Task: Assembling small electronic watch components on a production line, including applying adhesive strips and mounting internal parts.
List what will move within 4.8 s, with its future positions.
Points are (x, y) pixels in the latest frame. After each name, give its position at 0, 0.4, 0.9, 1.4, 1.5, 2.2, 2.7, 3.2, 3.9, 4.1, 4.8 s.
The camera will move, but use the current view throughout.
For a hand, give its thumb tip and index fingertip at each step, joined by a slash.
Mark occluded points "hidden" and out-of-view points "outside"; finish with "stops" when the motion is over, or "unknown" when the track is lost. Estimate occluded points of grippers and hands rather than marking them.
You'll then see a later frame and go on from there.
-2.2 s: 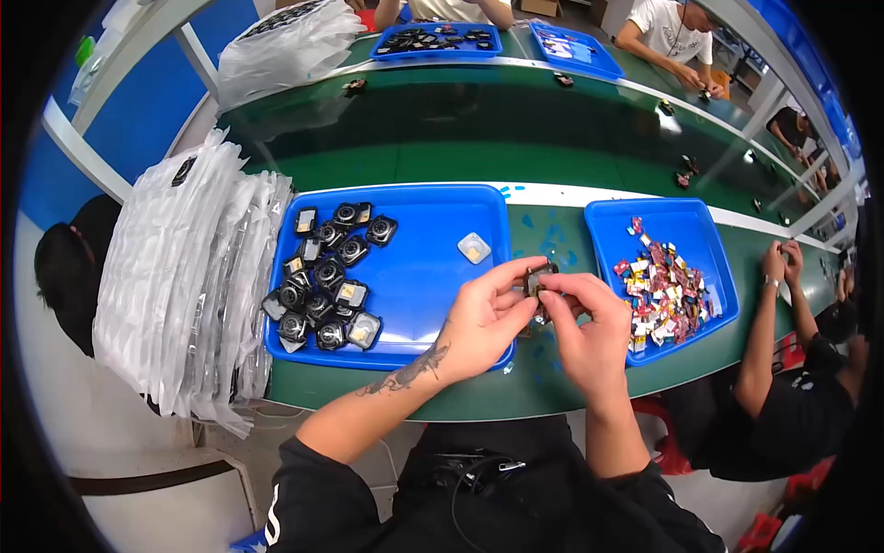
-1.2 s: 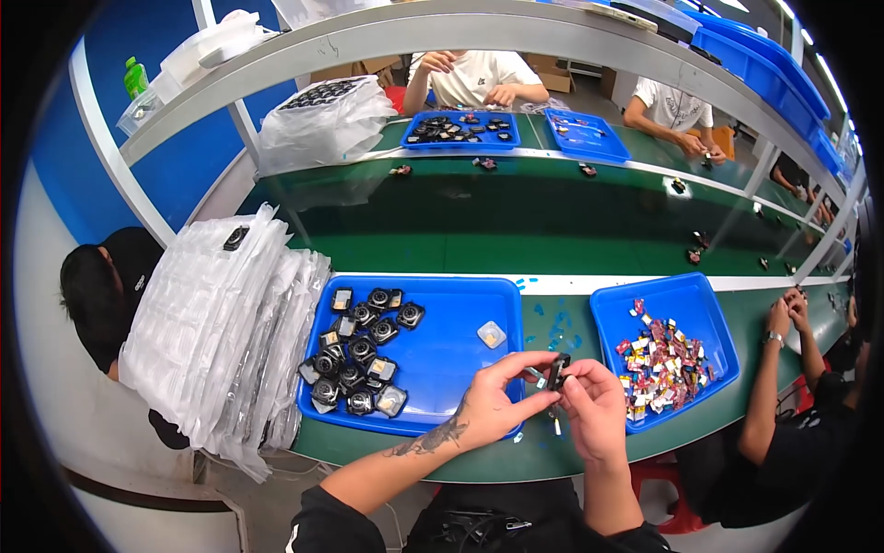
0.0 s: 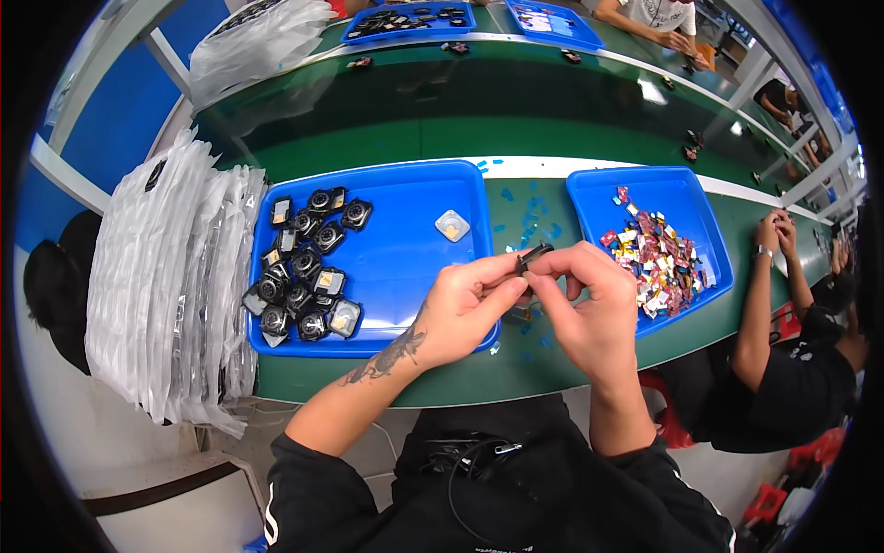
black square watch case: (533, 257) (553, 261) (532, 252) (536, 279) (536, 280) (548, 266) (513, 274) (478, 151) (537, 136) stops
red circuit board with battery: (526, 297) (563, 295) (540, 286) (547, 303) (549, 302) (543, 289) (514, 297) (471, 158) (531, 134) stops
left hand: (519, 285)/(533, 254) (510, 274)/(528, 242) (512, 287)/(539, 254) (527, 304)/(536, 293) (528, 303)/(536, 295) (531, 299)/(545, 260) (529, 288)/(522, 220) (397, 206)/(384, 170) (380, 251)/(371, 231) (381, 233)/(378, 220) (506, 274)/(510, 258)
right hand: (539, 274)/(546, 271) (556, 274)/(580, 244) (552, 293)/(557, 275) (563, 292)/(563, 288) (562, 298)/(564, 289) (548, 287)/(572, 273) (545, 286)/(574, 257) (510, 152)/(517, 117) (618, 137)/(621, 138) (623, 184)/(627, 181) (530, 263)/(537, 260)

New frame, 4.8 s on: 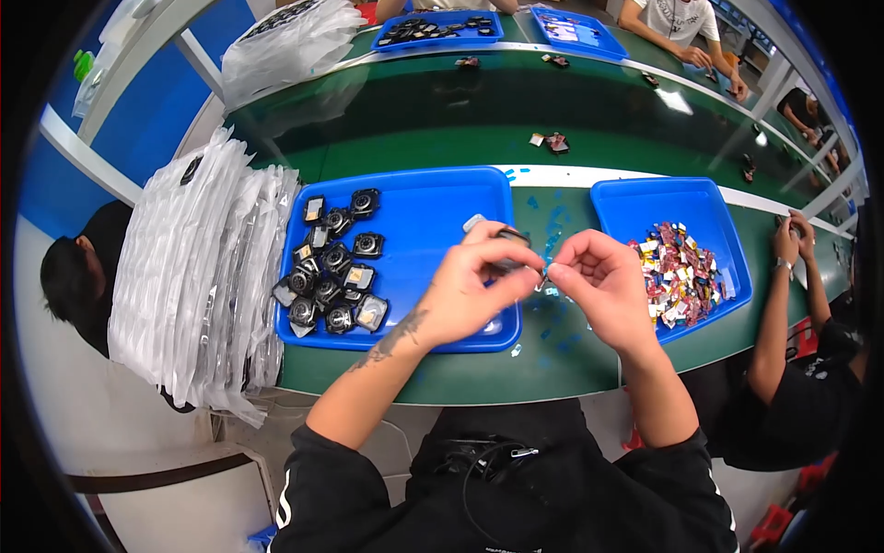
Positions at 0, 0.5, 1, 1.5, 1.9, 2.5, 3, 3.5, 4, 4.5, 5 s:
black square watch case: (511, 241) (513, 265) (524, 262) (523, 253) (530, 253) (550, 252) (559, 255) (559, 265) (543, 250) (552, 272) (552, 285)
red circuit board with battery: (544, 281) (538, 271) (551, 290) (555, 275) (541, 293) (546, 298) (551, 300) (555, 302) (547, 287) (559, 300) (563, 301)
left hand: (530, 278)/(535, 263) (535, 292)/(531, 279) (538, 290)/(537, 285) (523, 260)/(517, 221) (527, 264)/(519, 241) (540, 270)/(551, 240) (544, 277)/(555, 242) (543, 286)/(554, 248) (532, 268)/(537, 231) (542, 299)/(561, 280) (547, 310)/(558, 295)
right hand: (554, 268)/(561, 266) (538, 274)/(548, 268) (571, 282)/(564, 267) (577, 274)/(581, 267) (544, 271)/(548, 262) (554, 271)/(553, 251) (559, 270)/(565, 263) (558, 276)/(569, 274) (557, 298)/(575, 271) (574, 299)/(577, 291) (573, 300)/(585, 281)

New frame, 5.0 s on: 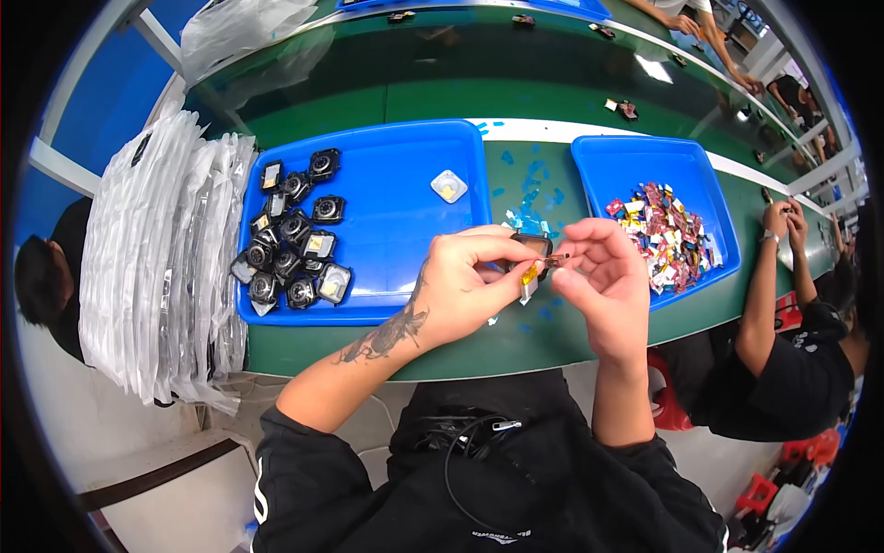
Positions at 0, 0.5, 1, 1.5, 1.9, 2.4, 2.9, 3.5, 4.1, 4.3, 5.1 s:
black square watch case: (532, 247) (531, 230) (520, 240) (521, 102) (523, 95) (633, 86) stops
red circuit board with battery: (546, 265) (530, 258) (506, 256) (510, 108) (518, 94) (640, 79) stops
left hand: (527, 275)/(540, 258) (529, 269)/(545, 231) (522, 259)/(537, 202) (382, 237)/(372, 174) (340, 273)/(320, 218) (316, 245)/(300, 227) (280, 269)/(271, 249) (364, 356)/(369, 365) (382, 368)/(381, 373) (354, 410)/(358, 420) (333, 245)/(308, 213)
right hand: (557, 264)/(569, 243) (545, 258)/(578, 234) (539, 253)/(566, 207) (530, 114)/(541, 88) (519, 95)/(539, 85) (591, 337)/(597, 332) (580, 363)/(574, 370) (541, 347)/(546, 355) (541, 367)/(548, 366) (595, 392)/(592, 377) (653, 216)/(659, 190)

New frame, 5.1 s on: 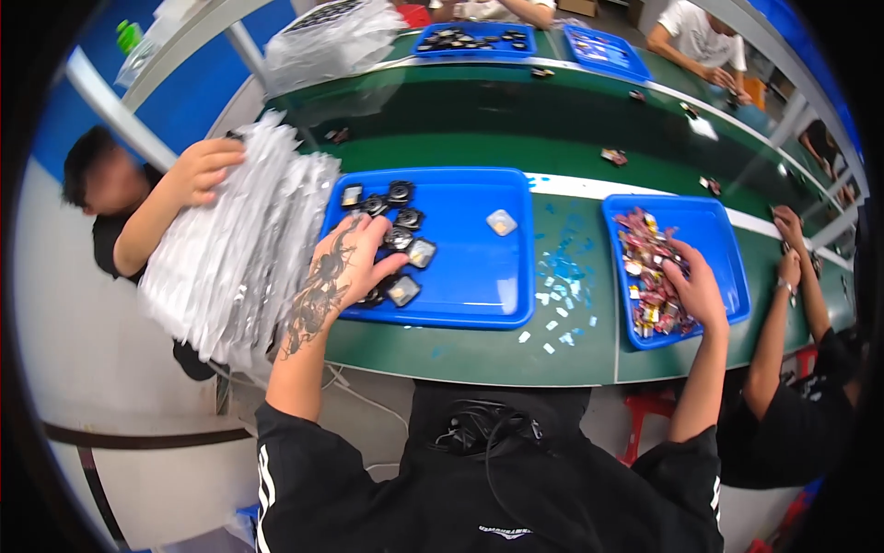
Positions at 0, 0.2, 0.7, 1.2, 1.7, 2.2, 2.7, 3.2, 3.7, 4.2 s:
black square watch case: hidden hidden (443, 239) (522, 245) (523, 258) (521, 264) (516, 256) (525, 248) (526, 247) (534, 252)
red circuit board with battery: hidden hidden hidden hidden hidden hidden (675, 259) (553, 275) (547, 272) (549, 286)
left hand: (400, 261)/(382, 232) (422, 272)/(426, 235) (455, 253)/(450, 243) (525, 241)/(523, 231) (526, 261)/(529, 245) (527, 264)/(528, 255) (524, 261)/(527, 243) (549, 292)/(548, 269) (543, 277)/(542, 270) (549, 276)/(552, 276)
right hand: (666, 265)/(674, 243) (676, 267)/(680, 252) (636, 254)/(637, 245) (658, 276)/(664, 272) (682, 264)/(686, 250) (634, 270)/(638, 255) (677, 257)/(678, 249) (559, 269)/(561, 268) (555, 272)/(558, 270) (568, 272)/(564, 256)

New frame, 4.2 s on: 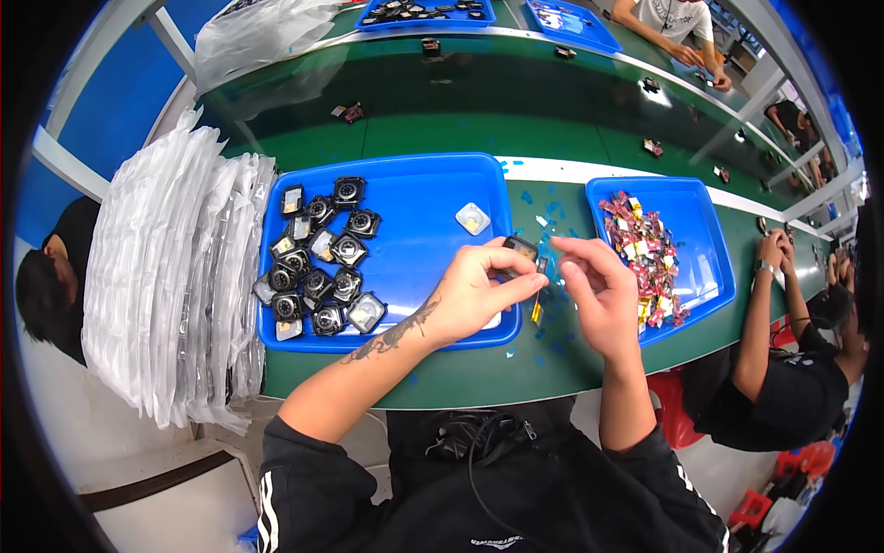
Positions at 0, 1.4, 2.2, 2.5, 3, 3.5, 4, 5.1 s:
black square watch case: (519, 253) (543, 243) (558, 257) (563, 263) (553, 250) (542, 275) (546, 292) (564, 279)
red circuit board with battery: (539, 293) (546, 279) (556, 297) (560, 299) (558, 269) (553, 300) (555, 316) (571, 307)
left hand: (539, 282)/(541, 280) (524, 264)/(535, 235) (523, 272)/(541, 239) (524, 276)/(546, 243) (524, 275)/(543, 250) (540, 303)/(557, 283) (544, 318)/(549, 308) (542, 318)/(560, 286)
right hand: (559, 274)/(554, 255) (539, 262)/(542, 255) (542, 268)/(562, 258) (538, 272)/(572, 247) (555, 288)/(566, 275) (569, 306)/(568, 297) (568, 316)/(567, 312) (565, 310)/(584, 284)

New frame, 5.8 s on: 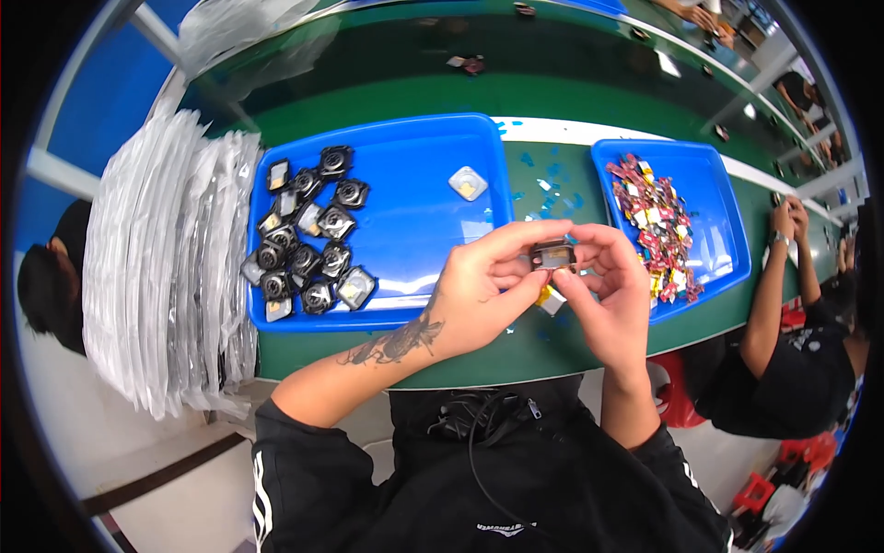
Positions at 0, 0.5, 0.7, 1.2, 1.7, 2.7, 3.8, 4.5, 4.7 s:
black square watch case: (552, 256) (564, 84) (572, 93) (638, 99) stops
red circuit board with battery: (551, 288) (553, 90) (564, 87) (633, 93) stops
black square watch case: hidden hidden hidden (454, 206) (515, 211) (501, 202) (514, 214) (523, 221) (516, 199)
red circuit board with battery: hidden hidden hidden hidden hidden (557, 257) (543, 231) (568, 225) (569, 261)
left hand: (548, 278)/(566, 227) (360, 239)/(365, 198) (351, 260)/(361, 222) (451, 196)/(457, 188) (524, 210)/(519, 191) (510, 191)/(511, 176) (538, 238)/(538, 225) (536, 228)/(556, 211) (514, 218)/(535, 170)
right hand: (559, 274)/(577, 230) (563, 101)/(570, 89) (564, 99)/(575, 89) (631, 180)/(633, 176) (662, 167)/(667, 160) (562, 224)/(574, 220) (547, 227)/(561, 224) (600, 252)/(602, 238) (586, 251)/(590, 246)

